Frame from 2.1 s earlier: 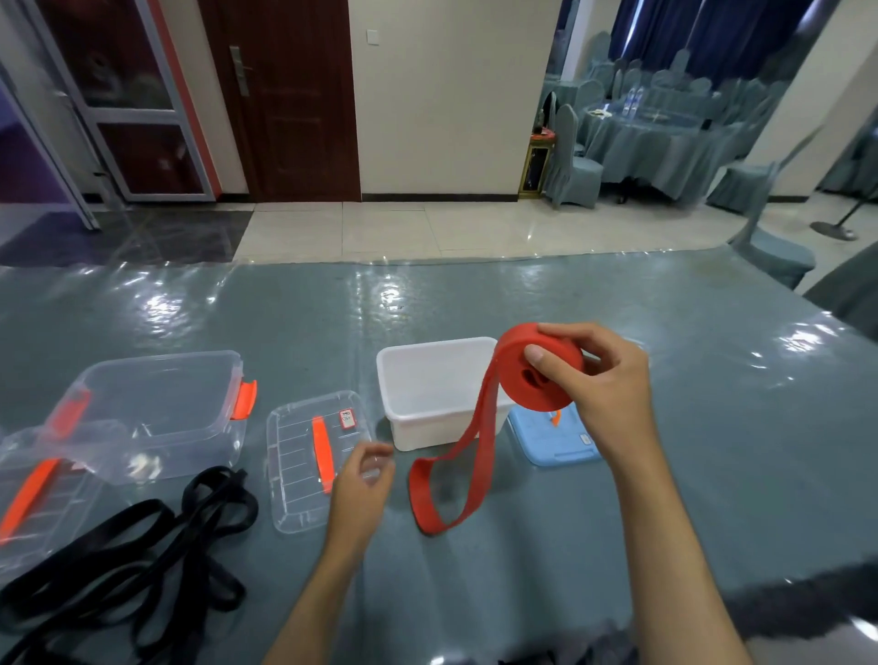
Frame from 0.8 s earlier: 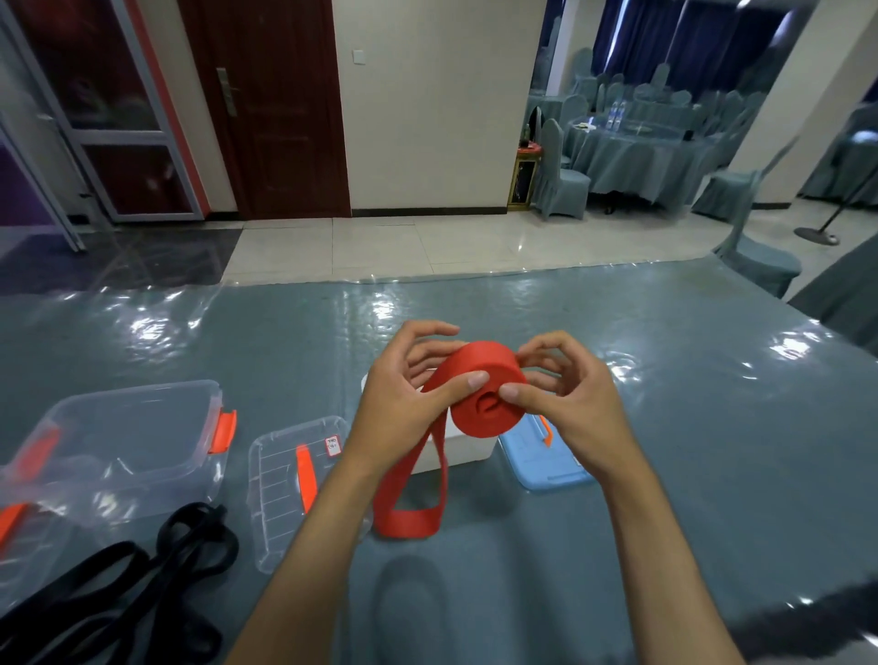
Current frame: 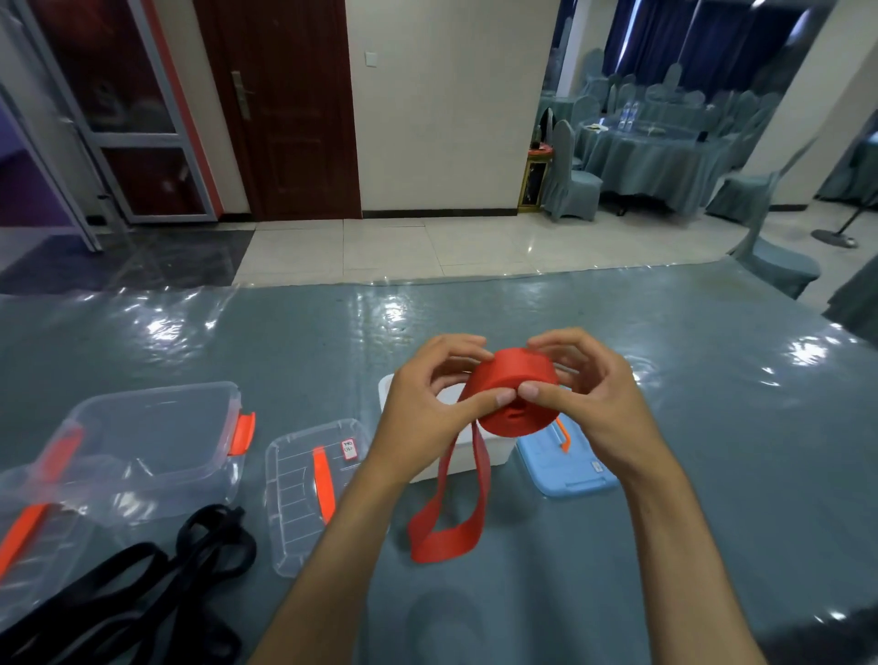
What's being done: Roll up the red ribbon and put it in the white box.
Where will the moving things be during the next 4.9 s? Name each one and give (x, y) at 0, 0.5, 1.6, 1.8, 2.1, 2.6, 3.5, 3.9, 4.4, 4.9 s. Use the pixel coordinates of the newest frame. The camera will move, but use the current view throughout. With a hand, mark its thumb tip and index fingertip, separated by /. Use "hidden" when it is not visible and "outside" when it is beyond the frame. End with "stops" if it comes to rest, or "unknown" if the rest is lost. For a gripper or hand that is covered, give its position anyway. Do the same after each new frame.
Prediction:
red ribbon: (510, 394) (497, 374) (474, 369) (463, 375) (471, 386) (474, 399) (482, 388) (479, 404) (495, 400) (494, 433)
left hand: (506, 392)/(486, 351) (482, 379)/(477, 340) (452, 373)/(453, 333) (452, 368)/(445, 335) (459, 375)/(452, 344) (460, 382)/(457, 360) (461, 385)/(447, 357) (453, 383)/(450, 366) (460, 419)/(446, 394) (458, 455)/(444, 443)
right hand: (516, 387)/(533, 353) (519, 364)/(529, 335) (484, 369)/(499, 334) (485, 380)/(498, 338) (487, 378)/(511, 359) (485, 389)/(499, 362) (497, 379)/(509, 355) (485, 396)/(488, 354) (506, 393)/(519, 363) (503, 422)/(526, 408)

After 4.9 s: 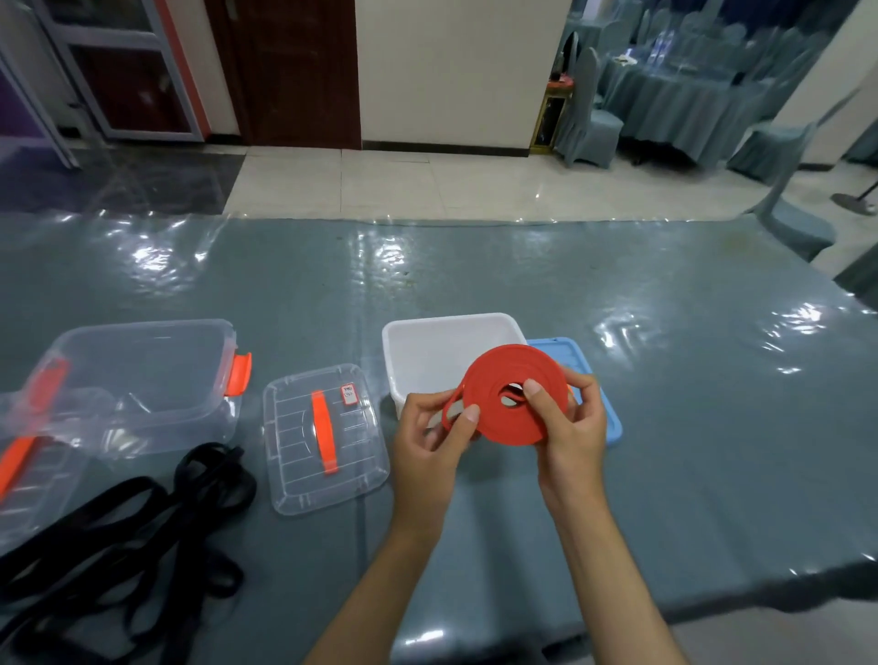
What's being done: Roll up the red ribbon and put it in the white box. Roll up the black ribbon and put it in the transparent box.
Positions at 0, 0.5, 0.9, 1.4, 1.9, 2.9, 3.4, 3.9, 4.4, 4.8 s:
red ribbon: (512, 394) (500, 381) (483, 351) (459, 370) (450, 377) stops
black ribbon: (144, 548) (144, 548) (144, 548) (144, 548) (144, 548) (144, 548) (113, 567) (71, 579) (4, 602) (17, 584)
left hand: (471, 414)/(456, 400) (468, 385)/(449, 361) (461, 342)/(443, 332) (443, 368)/(433, 364) (435, 375)/(424, 370) (303, 473)/(306, 454) (186, 527)/(189, 497) (104, 539)/(117, 503) (45, 465)/(42, 451) (33, 453)/(35, 458)
right hand: (524, 384)/(548, 370) (523, 385)/(537, 365) (500, 352)/(509, 347) (474, 364)/(468, 363) (467, 375)/(462, 376) (381, 430)/(376, 421) (240, 507)/(241, 507) (162, 482)/(184, 471) (15, 538)/(61, 495) (74, 481)/(84, 477)

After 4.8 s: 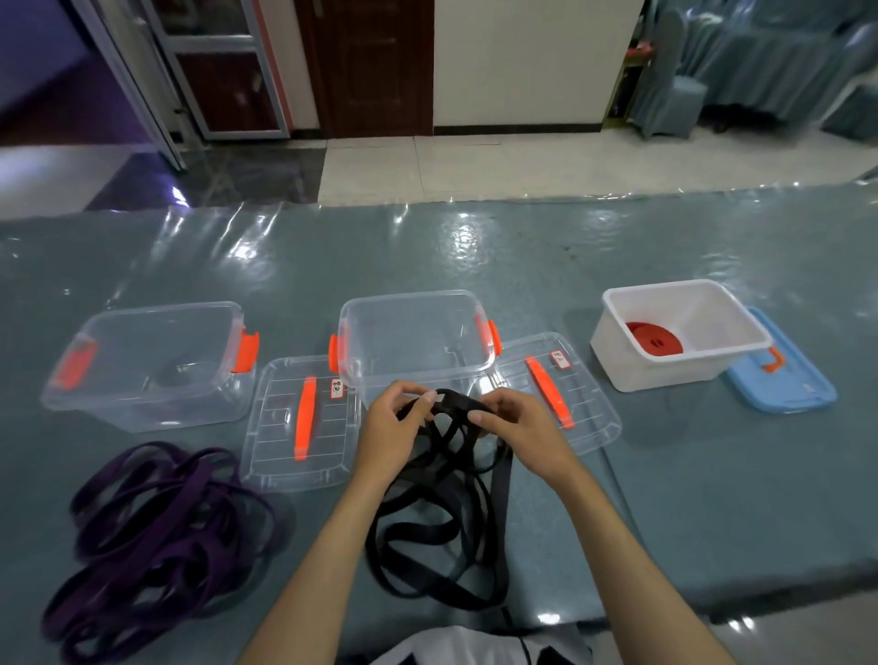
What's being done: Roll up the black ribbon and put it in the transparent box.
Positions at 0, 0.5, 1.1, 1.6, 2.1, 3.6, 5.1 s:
black ribbon: (442, 494) (435, 475) (446, 476) (436, 488) (430, 487) (455, 479) (446, 475)
left hand: (433, 391)/(431, 395) (398, 375)/(399, 378) (405, 465)/(394, 418) (367, 490)/(363, 481) (370, 458)/(359, 429) (395, 473)/(381, 446) (440, 377)/(444, 353)
right hand: (471, 414)/(472, 411) (482, 403)/(484, 401) (483, 453)/(486, 442) (503, 479)/(501, 471) (481, 463)/(477, 451) (542, 397)/(533, 380) (477, 483)/(481, 472)

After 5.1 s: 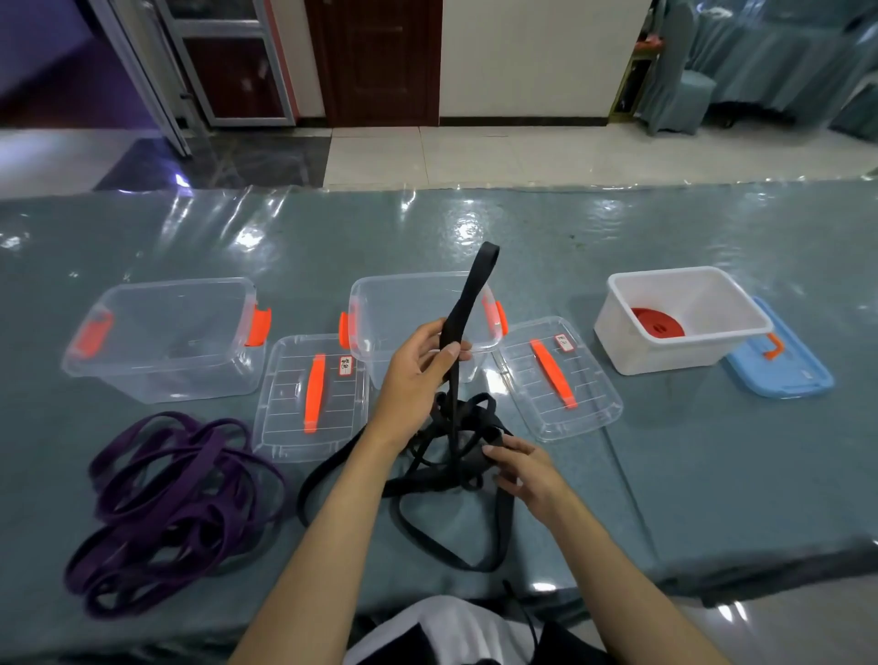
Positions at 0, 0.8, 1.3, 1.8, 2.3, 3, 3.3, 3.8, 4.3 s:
black ribbon: (453, 446) (445, 410) (446, 411) (458, 421) (443, 407) (453, 422) (455, 426) (465, 441) (477, 438)
left hand: (452, 345)/(456, 322) (429, 275)/(434, 255) (441, 301)/(417, 297) (466, 445)/(446, 413) (404, 402)/(403, 383) (375, 370)/(368, 356) (363, 360)/(353, 346) (390, 468)/(382, 429) (481, 373)/(475, 333)
right hand: (483, 453)/(486, 444) (490, 423)/(490, 384) (479, 342)/(472, 338) (488, 343)/(483, 341) (519, 337)/(519, 333) (512, 359)/(515, 346) (515, 351)/(519, 338) (529, 312)/(537, 303) (490, 345)/(482, 313)

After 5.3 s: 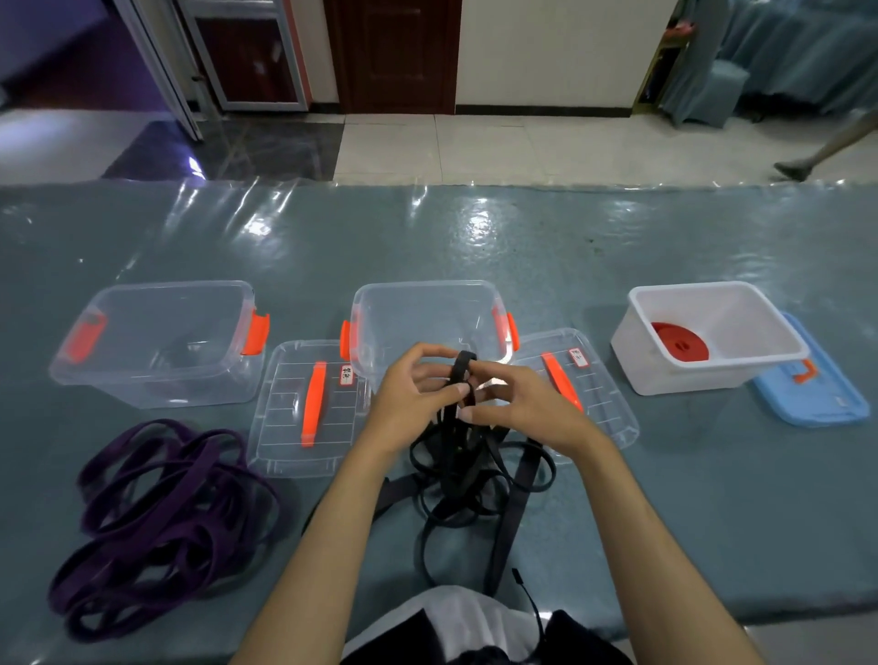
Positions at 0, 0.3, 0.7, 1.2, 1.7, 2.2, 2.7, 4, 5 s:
black ribbon: (466, 463) (465, 458) (457, 464) (463, 481) (463, 469) (453, 452) (452, 457) (452, 450) (456, 444)
left hand: (467, 390)/(457, 358) (435, 415)/(424, 384) (398, 435)/(394, 397) (534, 431)/(522, 352) (510, 375)/(497, 335) (478, 330)/(475, 309) (480, 344)/(474, 326) (465, 321)/(456, 299) (474, 325)/(468, 296)
right hand: (462, 413)/(450, 371) (522, 427)/(528, 414) (553, 470)/(552, 471) (521, 374)/(517, 376) (504, 332)/(508, 327) (510, 287)/(524, 288) (493, 319)/(501, 319) (481, 322)/(488, 321) (494, 314)/(502, 308)

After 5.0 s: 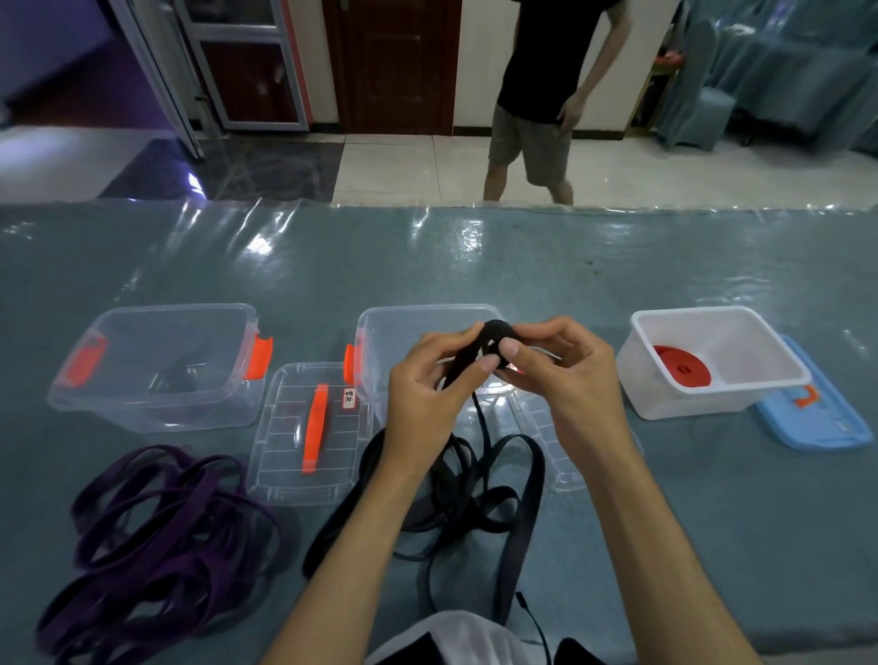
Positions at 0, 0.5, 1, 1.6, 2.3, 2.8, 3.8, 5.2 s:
black ribbon: (469, 480) (473, 476) (469, 476) (469, 478) (460, 476) (458, 473) (463, 494) (512, 449)
left hand: (487, 358)/(481, 329) (491, 347)/(489, 309) (479, 351)/(471, 315) (481, 353)/(475, 322) (472, 343)/(464, 314) (471, 336)/(456, 291) (492, 331)/(486, 284) (521, 316)/(513, 275)
right hand: (506, 347)/(514, 341) (511, 334)/(516, 323) (500, 342)/(519, 341) (501, 347)/(521, 345) (492, 343)/(514, 333) (492, 332)/(504, 322) (526, 315)/(551, 309) (541, 326)/(563, 310)

